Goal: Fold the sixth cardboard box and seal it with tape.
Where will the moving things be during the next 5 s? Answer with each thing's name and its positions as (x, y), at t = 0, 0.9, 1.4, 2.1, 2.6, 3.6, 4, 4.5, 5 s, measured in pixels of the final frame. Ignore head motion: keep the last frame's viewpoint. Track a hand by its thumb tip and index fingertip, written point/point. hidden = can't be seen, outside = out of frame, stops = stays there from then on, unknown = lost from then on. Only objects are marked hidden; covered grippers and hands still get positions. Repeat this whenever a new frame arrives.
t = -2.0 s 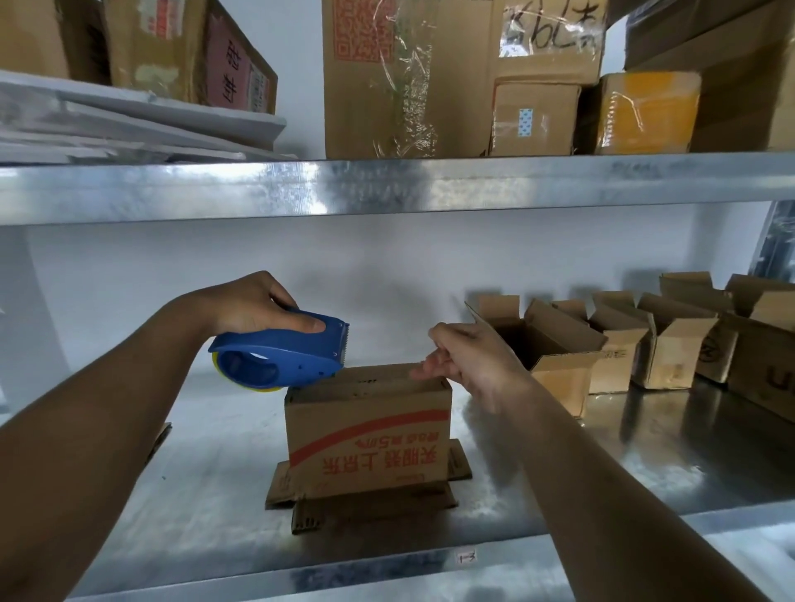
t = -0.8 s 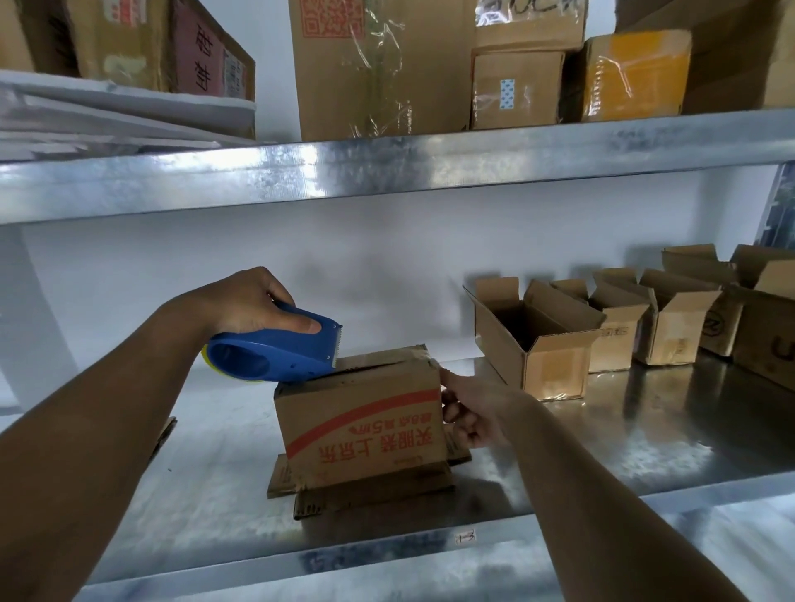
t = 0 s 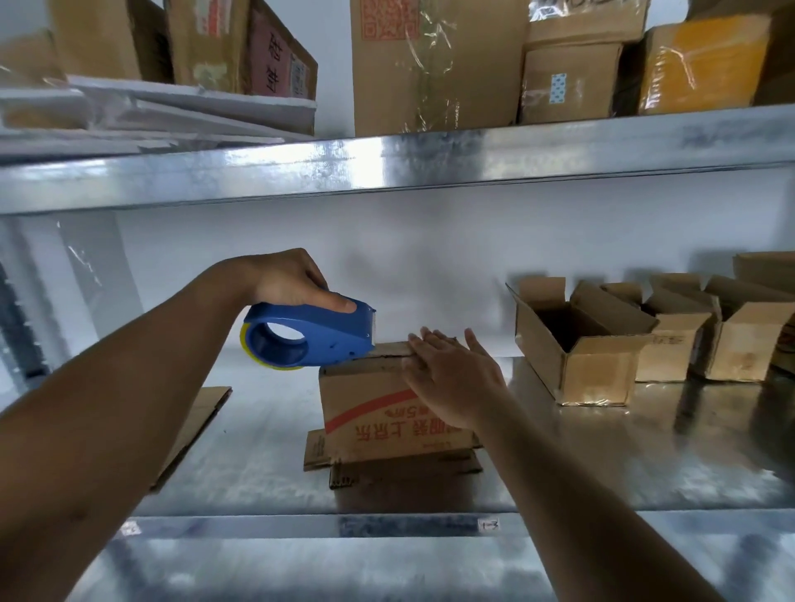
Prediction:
blue tape dispenser: (308, 334) (251, 359) (260, 377) (240, 389) (247, 403) (227, 407) (231, 411) (246, 402) (236, 402)
small cardboard box with red stripe: (395, 410) (369, 411) (337, 411) (350, 412) (320, 408) (325, 414) (325, 412) (333, 413) (340, 410)
left hand: (355, 302)/(317, 313) (283, 322)/(275, 339) (282, 338)/(274, 359) (260, 346)/(256, 363) (268, 362)/(254, 383) (235, 390)/(257, 348) (241, 375)/(259, 359) (274, 370)/(294, 359) (264, 379)/(279, 364)
right hand: (403, 355)/(409, 331) (403, 348)/(389, 332) (346, 340)/(373, 364) (357, 347)/(410, 331) (283, 359)/(323, 372) (312, 361)/(324, 380) (311, 361)/(323, 382) (312, 366)/(327, 375) (312, 362)/(343, 360)

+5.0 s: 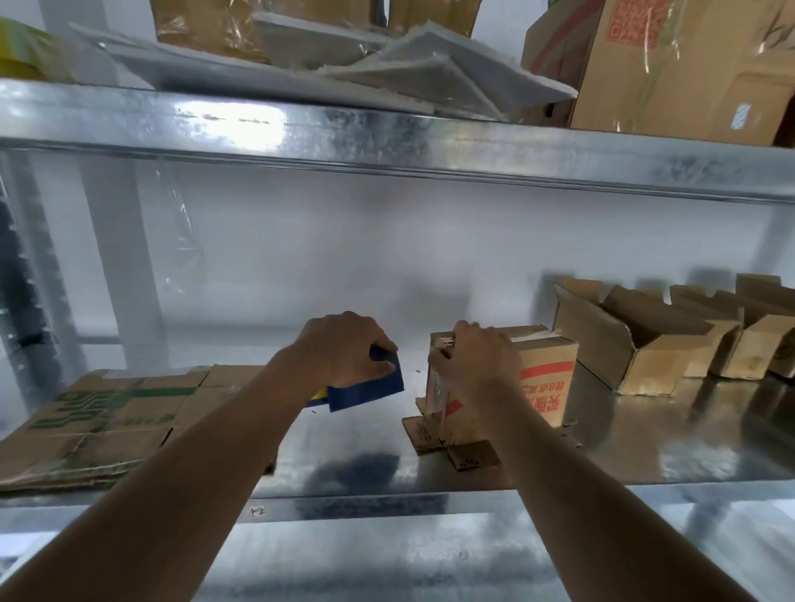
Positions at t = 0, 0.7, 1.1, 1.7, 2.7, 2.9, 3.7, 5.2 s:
blue tape dispenser: (360, 381) (360, 348) (376, 341) (406, 328) (405, 341) (406, 341) (399, 349) (386, 328)
small cardboard box with red stripe: (497, 391) (462, 382) (462, 383) (465, 391) stops
left hand: (396, 359)/(399, 345) (377, 343)/(388, 310) (367, 374)/(395, 305) (395, 357)/(423, 283) (398, 365)/(428, 299) (397, 366)/(427, 294) (386, 383)/(409, 281) (372, 362)/(397, 302)
right hand: (436, 344)/(459, 344) (462, 359)/(435, 338) (481, 343)/(465, 324) (462, 316)/(441, 311) (466, 331)/(459, 326) (455, 348)/(448, 330) (449, 334)/(433, 315) (467, 324)/(444, 332)

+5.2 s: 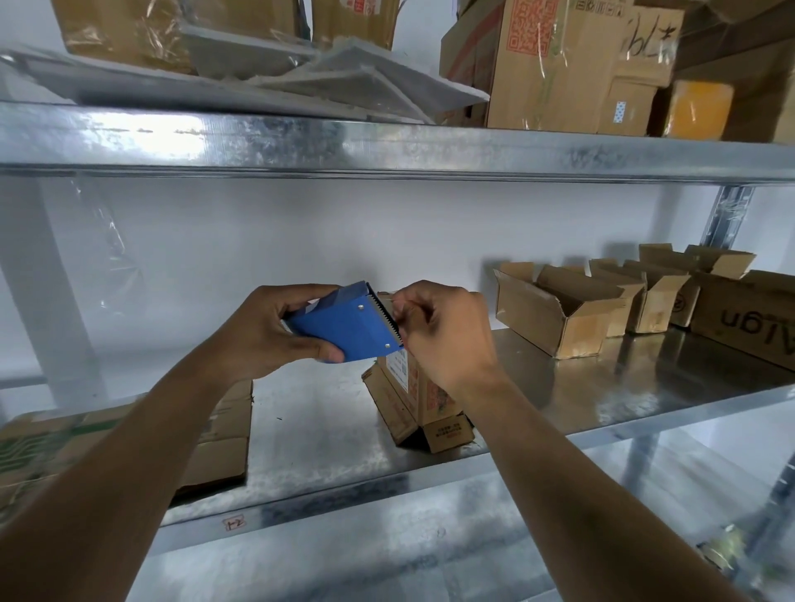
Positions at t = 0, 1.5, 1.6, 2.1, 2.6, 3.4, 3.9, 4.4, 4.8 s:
blue tape dispenser: (344, 323) (356, 339) (352, 341) (348, 344) (355, 350) (365, 355) (357, 352) (349, 355) (347, 354)
small cardboard box with red stripe: (416, 385) (416, 385) (416, 385) (416, 385) (416, 385) (422, 360) (420, 354) (410, 358) (405, 358)
left hand: (334, 357)/(352, 297) (361, 353)/(375, 299) (358, 356)/(369, 302) (350, 359)/(360, 309) (358, 365)/(366, 315) (366, 371)/(376, 322) (358, 366)/(366, 320) (359, 363)/(366, 322) (371, 357)/(363, 318)
right hand: (418, 310)/(399, 319) (489, 320)/(490, 321) (484, 324)/(486, 326) (440, 316)/(436, 313) (454, 339)/(443, 318) (453, 332)/(449, 324) (421, 338)/(411, 318) (405, 335)/(404, 332) (401, 328)/(403, 331)

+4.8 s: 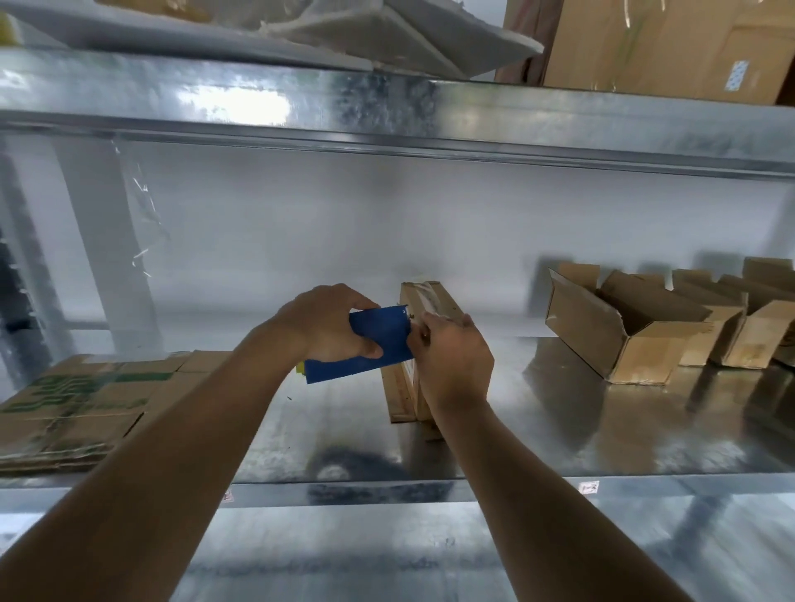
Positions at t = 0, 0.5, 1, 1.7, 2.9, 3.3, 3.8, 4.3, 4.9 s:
blue tape dispenser: (358, 344) (367, 332) (349, 316) (330, 312) (280, 342) (291, 338) (302, 343) (311, 359) (276, 300)
small cardboard box with red stripe: (422, 356) (426, 352) (424, 352) (421, 367) (384, 367) stops
left hand: (382, 351)/(381, 307) (377, 334)/(372, 309) (352, 323)/(348, 274) (332, 325)/(331, 271) (272, 368)/(286, 307) (279, 365)/(294, 300) (288, 369)/(311, 305) (298, 384)/(322, 318) (265, 317)/(298, 258)
right hand: (421, 323)/(424, 327) (419, 323)/(428, 328) (417, 336)/(427, 322) (451, 344)/(451, 321) (404, 350)/(373, 326) (365, 318)/(358, 301) (368, 329)/(356, 292) (384, 338)/(380, 341) (495, 319)/(471, 314)

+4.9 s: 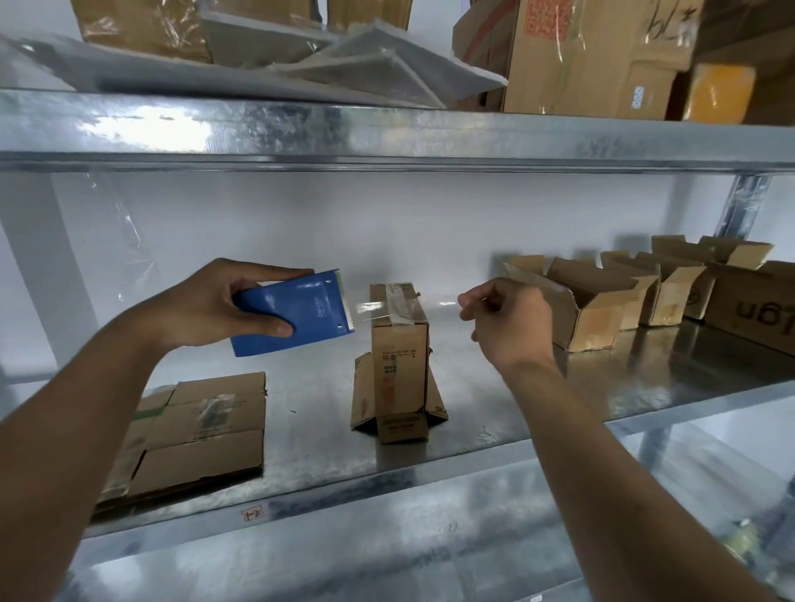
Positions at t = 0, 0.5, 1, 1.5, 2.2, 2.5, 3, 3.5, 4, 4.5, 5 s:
blue tape dispenser: (292, 313) (290, 325) (305, 333) (318, 333) (317, 332) (311, 331) (312, 329) (322, 333) (308, 340) (315, 330) (313, 336)
small cardboard box with red stripe: (399, 362) (399, 362) (399, 362) (397, 342) (386, 332) (385, 333) (383, 336) (389, 335) (386, 337) (384, 334) (381, 333)
left hand: (283, 330)/(308, 271) (283, 339)/(306, 291) (300, 346)/(321, 297) (313, 345)/(331, 300) (314, 343)/(329, 301) (309, 342)/(323, 297) (314, 339)/(329, 298) (327, 342)/(337, 298) (310, 356)/(321, 311) (316, 336)/(316, 296) (336, 342)/(333, 326)
right hand: (486, 306)/(466, 304) (449, 321)/(451, 323) (433, 328)/(431, 328) (433, 305)/(421, 299) (384, 302)/(375, 286) (378, 324)/(383, 314) (371, 318)/(381, 314) (379, 320)/(385, 319) (376, 317)/(384, 320) (375, 314)/(383, 324) (358, 321)/(367, 297)

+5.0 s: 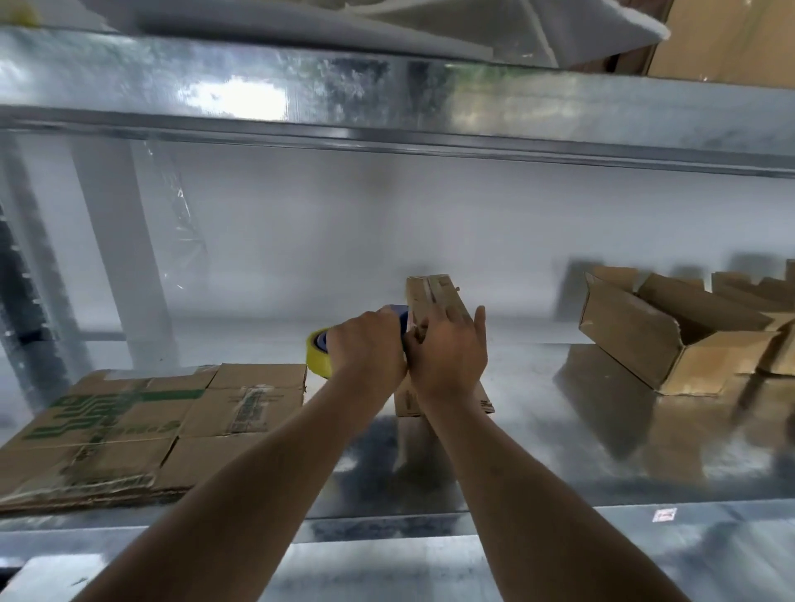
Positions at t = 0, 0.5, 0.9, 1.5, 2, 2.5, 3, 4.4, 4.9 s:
blue tape dispenser: (360, 335) (368, 349) (392, 369) (395, 388) (358, 402) stops
small cardboard box with red stripe: (436, 346) (434, 350) (471, 372) (481, 383) (489, 389) (502, 389) (506, 387) (516, 386) (517, 388)
left hand: (384, 348)/(383, 329) (373, 355)/(368, 311) (397, 380)/(392, 334) (411, 398)/(401, 347) (469, 362)/(487, 335) (492, 372)/(493, 339) (482, 368)/(524, 340) (551, 374)/(538, 358) (548, 369)/(539, 358)
right hand: (411, 327)/(424, 300) (428, 327)/(444, 305) (467, 329)/(484, 307) (478, 360)/(485, 336) (498, 365)/(489, 344) (529, 374)/(528, 338) (542, 361)/(551, 337) (546, 378)/(539, 362) (537, 370)/(526, 362)

